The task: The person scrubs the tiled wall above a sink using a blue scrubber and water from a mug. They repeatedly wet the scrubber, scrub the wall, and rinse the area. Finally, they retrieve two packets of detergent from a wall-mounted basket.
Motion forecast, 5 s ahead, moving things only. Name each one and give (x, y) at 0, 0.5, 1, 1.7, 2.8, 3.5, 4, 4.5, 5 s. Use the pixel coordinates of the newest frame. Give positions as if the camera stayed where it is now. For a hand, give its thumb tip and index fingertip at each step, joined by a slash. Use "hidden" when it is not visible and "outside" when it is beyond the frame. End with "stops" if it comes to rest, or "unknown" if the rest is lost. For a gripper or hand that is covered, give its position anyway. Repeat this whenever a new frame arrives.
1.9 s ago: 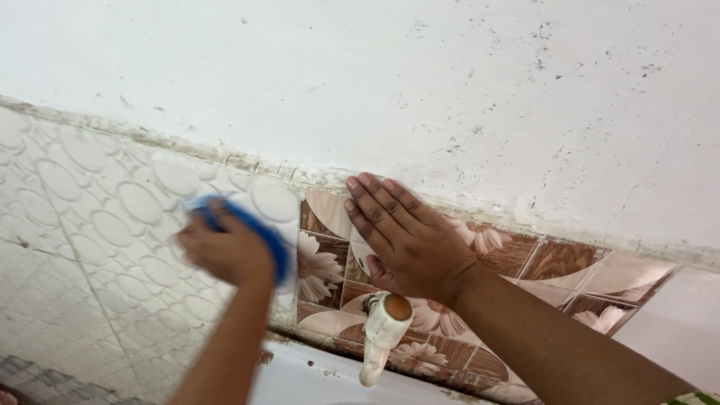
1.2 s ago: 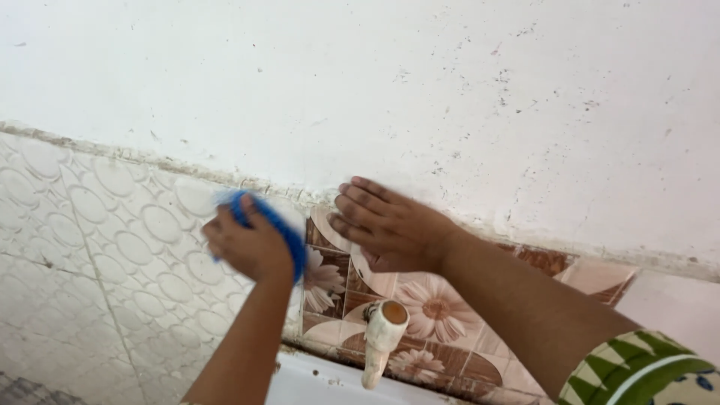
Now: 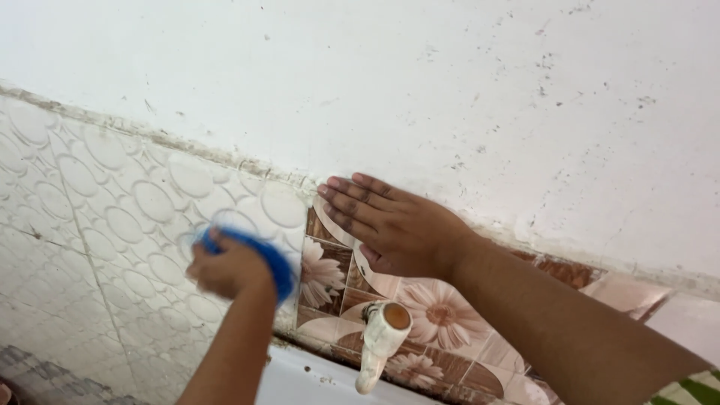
blue mesh scrubber: (253, 259) (276, 266) (313, 232) (320, 247) (431, 284) (487, 324) (574, 284) (551, 298) (445, 275)
left hand: (214, 226)/(208, 243) (236, 240)/(232, 256) (275, 201)/(264, 218) (307, 197)/(291, 206) (398, 220)/(427, 224) (466, 258)/(455, 244) (446, 280)/(458, 246) (451, 271)/(446, 211) (419, 268)/(416, 207)
right hand: (359, 238)/(325, 198) (361, 237)/(324, 197) (359, 242)/(327, 197) (351, 254)/(323, 198) (416, 309)/(460, 248) (512, 343)/(539, 234) (547, 302)/(541, 270) (543, 352)/(531, 298) (443, 316)/(434, 280)

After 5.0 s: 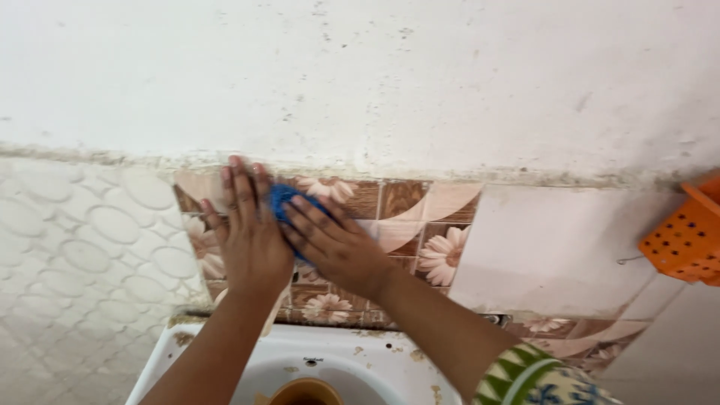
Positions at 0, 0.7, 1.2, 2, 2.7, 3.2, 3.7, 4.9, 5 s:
blue mesh scrubber: (298, 216) (323, 252) (323, 277) (326, 258) (324, 264) (354, 226) (441, 196) (328, 291) (340, 257)
left hand: (274, 216)/(253, 164) (282, 215)/(253, 166) (284, 215)/(254, 167) (283, 215)/(255, 167) (284, 221)/(258, 171) (338, 283)/(326, 212) (315, 272)/(303, 220) (303, 286)/(298, 225) (303, 288)/(297, 226)
right hand: (307, 251)/(286, 222) (349, 264)/(313, 246) (325, 291)/(299, 274) (337, 277)/(319, 252) (338, 287)/(330, 258) (351, 260)/(354, 221) (404, 244)/(430, 195) (339, 299)/(319, 282) (351, 287)/(338, 254)

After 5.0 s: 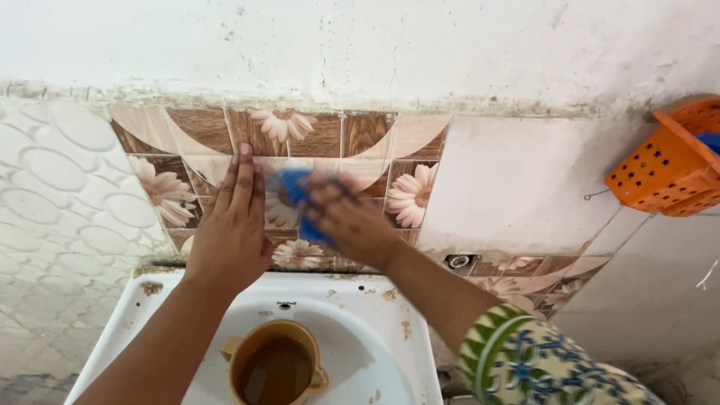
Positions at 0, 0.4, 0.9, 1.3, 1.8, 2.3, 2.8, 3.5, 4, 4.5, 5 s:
blue mesh scrubber: (306, 202) (288, 247) (285, 265) (304, 277) (324, 281) (360, 218) (465, 220) (388, 201) (461, 240) (397, 255) (311, 287)
left hand: (263, 233)/(254, 166) (260, 233)/(253, 165) (265, 232)/(254, 165) (264, 230)/(253, 166) (267, 227)/(254, 166) (276, 223)/(272, 167) (328, 212)/(339, 161) (323, 218)/(333, 167) (323, 219)/(332, 168) (335, 222)/(339, 167) (288, 263)/(280, 221)
right hand: (319, 234)/(303, 200) (301, 266)/(272, 250) (292, 259)/(273, 247) (324, 297)/(294, 279) (342, 295)/(319, 277) (372, 236)/(352, 212) (449, 195)/(506, 197) (367, 235)/(398, 191) (461, 224)/(510, 245) (413, 228)/(414, 237) (314, 260)/(295, 259)

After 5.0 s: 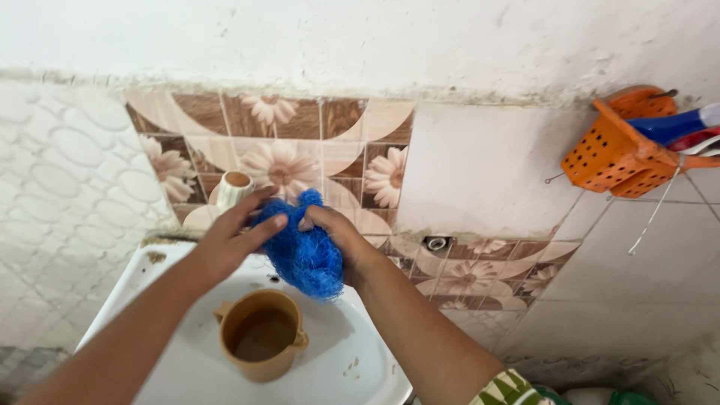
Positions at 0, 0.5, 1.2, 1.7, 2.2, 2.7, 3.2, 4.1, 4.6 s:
blue mesh scrubber: (302, 247) (206, 303) (192, 317) (186, 300) (208, 304) (221, 313) (209, 302) (215, 311) (215, 311)
tan plastic mug: (263, 334) (263, 334) (263, 334) (244, 337) (166, 383) (166, 383) (166, 383) (255, 336) (133, 212)
left hand: (281, 224)/(277, 193) (189, 287)/(175, 269) (161, 296)/(140, 280) (141, 285)/(117, 267) (162, 289)/(139, 270) (167, 285)/(165, 275) (160, 271)/(158, 264) (172, 268)/(168, 257) (158, 182)/(160, 192)
right hand: (304, 222)/(289, 224) (239, 271)/(256, 260) (258, 323)/(271, 329) (251, 377)/(268, 366) (280, 334)/(284, 337) (188, 251)/(178, 255) (290, 305)/(289, 316) (314, 318)/(320, 296) (182, 185)/(172, 158)

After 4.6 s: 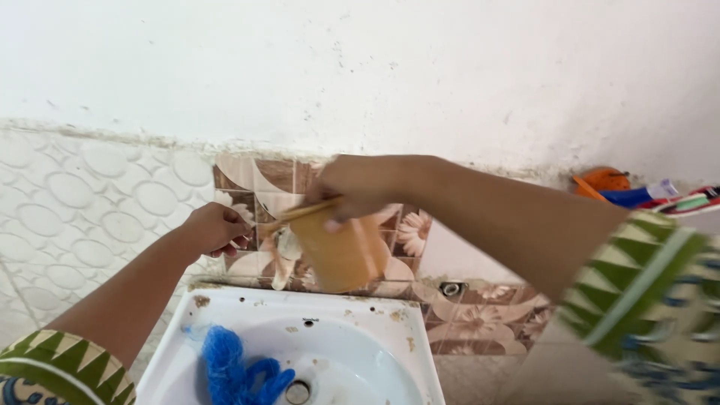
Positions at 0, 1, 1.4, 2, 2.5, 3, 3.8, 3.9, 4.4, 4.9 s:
tan plastic mug: (340, 242) (231, 180) (299, 171) (351, 165) (375, 166) (446, 183) (514, 202) (529, 202) (547, 196) (600, 192)
left hand: (247, 231)/(246, 239) (175, 182)/(173, 196) (149, 159)/(151, 176) (268, 179)/(267, 189) (300, 182)/(301, 191) (348, 185)/(352, 193) (395, 200)/(393, 205) (400, 202)/(398, 208) (401, 211)/(396, 216) (422, 218)/(419, 220)
right hand: (326, 229)/(307, 212) (231, 162)/(210, 139) (291, 155)/(276, 137) (322, 150)/(308, 134) (340, 149)/(327, 130) (396, 164)/(382, 149) (443, 179)/(430, 162) (452, 178)/(440, 162) (456, 176)/(442, 161) (500, 182)/(482, 168)

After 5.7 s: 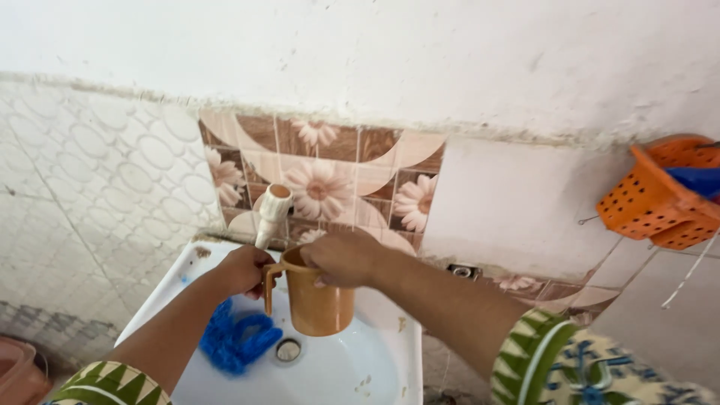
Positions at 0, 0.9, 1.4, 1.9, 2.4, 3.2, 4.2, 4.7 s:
tan plastic mug: (319, 292) (290, 360) (290, 360) hidden hidden hidden hidden hidden
left hand: (267, 271)/(276, 273) (291, 295)/(290, 287) (452, 282)/(446, 260) (716, 242)/(709, 224) outside outside outside outside
right hand: (320, 288)/(320, 269) (340, 298)/(333, 296) (466, 312)/(453, 269) outside outside outside outside outside

